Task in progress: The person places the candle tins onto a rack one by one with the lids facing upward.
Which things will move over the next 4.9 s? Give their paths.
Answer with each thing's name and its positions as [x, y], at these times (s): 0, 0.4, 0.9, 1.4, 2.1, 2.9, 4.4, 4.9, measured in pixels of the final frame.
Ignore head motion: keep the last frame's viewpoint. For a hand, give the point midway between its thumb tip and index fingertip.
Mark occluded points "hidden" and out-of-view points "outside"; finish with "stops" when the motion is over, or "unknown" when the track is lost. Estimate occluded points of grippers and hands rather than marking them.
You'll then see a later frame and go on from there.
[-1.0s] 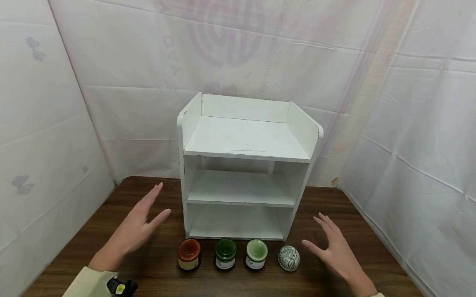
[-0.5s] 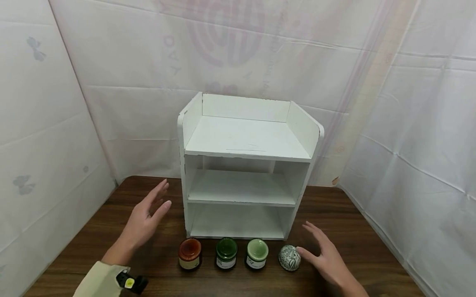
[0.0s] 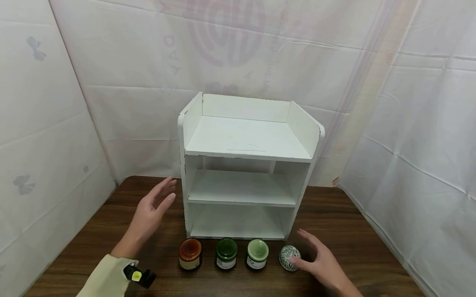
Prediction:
round leaf-patterned candle tin: [290, 258] [290, 258] [290, 258] [289, 257] [289, 257] [290, 256] [288, 243] [284, 238]
left hand: [166, 186] [171, 184] [176, 184] stops
right hand: [288, 244] [284, 249] [281, 254] [280, 256] [281, 258] [282, 258] [279, 243] [277, 238]

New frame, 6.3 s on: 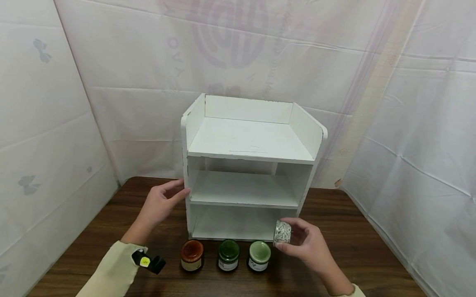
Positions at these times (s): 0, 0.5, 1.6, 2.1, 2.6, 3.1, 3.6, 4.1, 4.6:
round leaf-patterned candle tin: [283, 233] [283, 229] [279, 225] [277, 222] [275, 219] [274, 218] [271, 217] [267, 216] [264, 216]
right hand: [273, 234] [273, 230] [268, 224] [268, 221] [266, 217] [265, 219] [262, 215] [258, 214] [255, 216]

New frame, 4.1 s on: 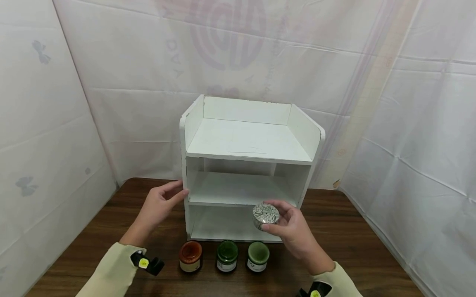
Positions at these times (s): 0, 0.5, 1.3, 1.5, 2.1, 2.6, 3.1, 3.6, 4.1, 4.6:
round leaf-patterned candle tin: [266, 216] [262, 217] [255, 216] [253, 215] [249, 208] [243, 200] [239, 189] [237, 174] [231, 164] [226, 154]
right hand: [257, 215] [253, 216] [247, 216] [245, 215] [239, 209] [235, 199] [230, 190] [229, 174] [222, 163] [218, 152]

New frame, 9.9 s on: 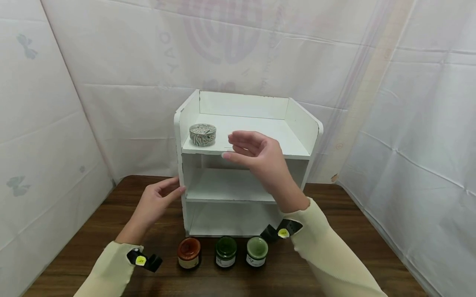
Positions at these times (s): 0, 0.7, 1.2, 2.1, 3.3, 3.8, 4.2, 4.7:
right hand: [221, 146] [234, 182] [243, 205] [248, 231] [252, 241] [252, 244] [251, 246] [248, 251]

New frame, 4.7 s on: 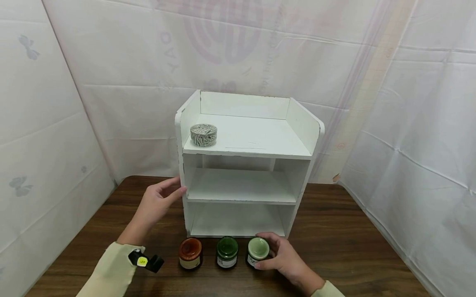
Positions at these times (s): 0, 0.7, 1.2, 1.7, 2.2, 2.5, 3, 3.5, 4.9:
green glass candle jar with pale green base: [257, 252] [258, 252] [259, 251] [259, 249] [260, 245] stops
right hand: [249, 252] [249, 252] [250, 252] [250, 249] [251, 245] stops

